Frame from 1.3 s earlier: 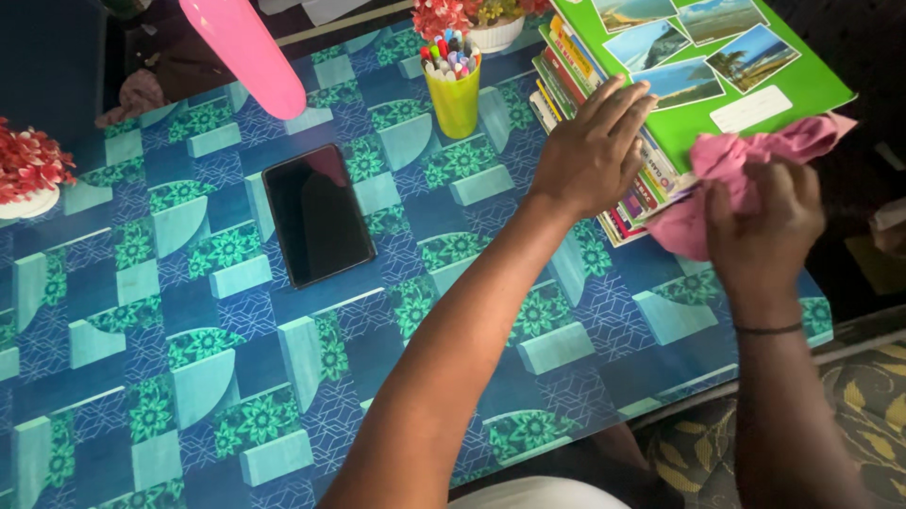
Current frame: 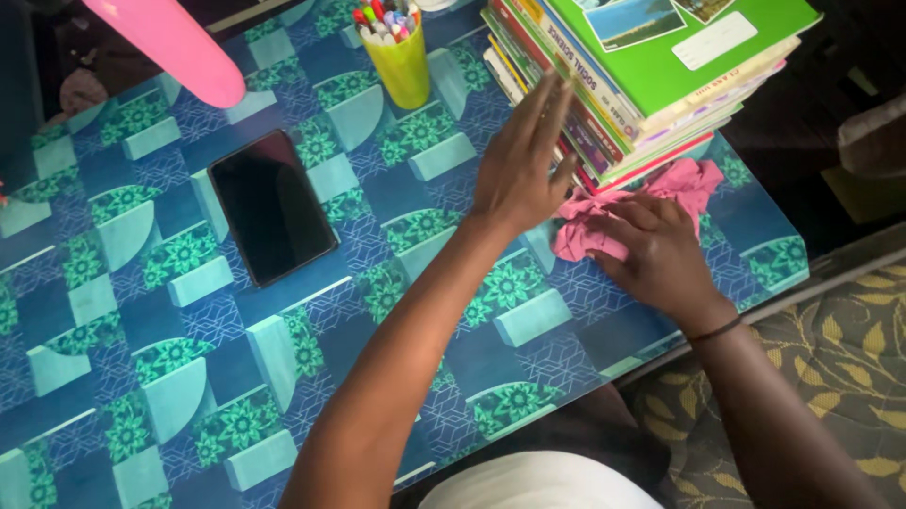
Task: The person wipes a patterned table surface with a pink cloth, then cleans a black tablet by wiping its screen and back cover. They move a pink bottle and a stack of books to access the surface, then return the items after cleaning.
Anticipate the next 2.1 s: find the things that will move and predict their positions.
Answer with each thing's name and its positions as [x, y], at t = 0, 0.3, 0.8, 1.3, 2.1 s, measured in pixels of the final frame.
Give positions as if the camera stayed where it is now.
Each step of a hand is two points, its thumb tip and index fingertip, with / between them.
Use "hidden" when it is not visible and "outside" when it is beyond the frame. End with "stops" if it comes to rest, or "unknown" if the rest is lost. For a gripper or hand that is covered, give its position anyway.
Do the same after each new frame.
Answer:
pink cloth: [640, 206] [637, 227] [726, 179] [718, 185] [672, 247]
left hand: [572, 154]/[565, 83] [557, 213]/[542, 162] [552, 224]/[546, 188] [553, 229]/[545, 193] [552, 230]/[545, 197]
right hand: [594, 255]/[590, 221] [599, 277]/[596, 259] [678, 195]/[685, 184] [710, 211]/[717, 197] [622, 280]/[628, 263]

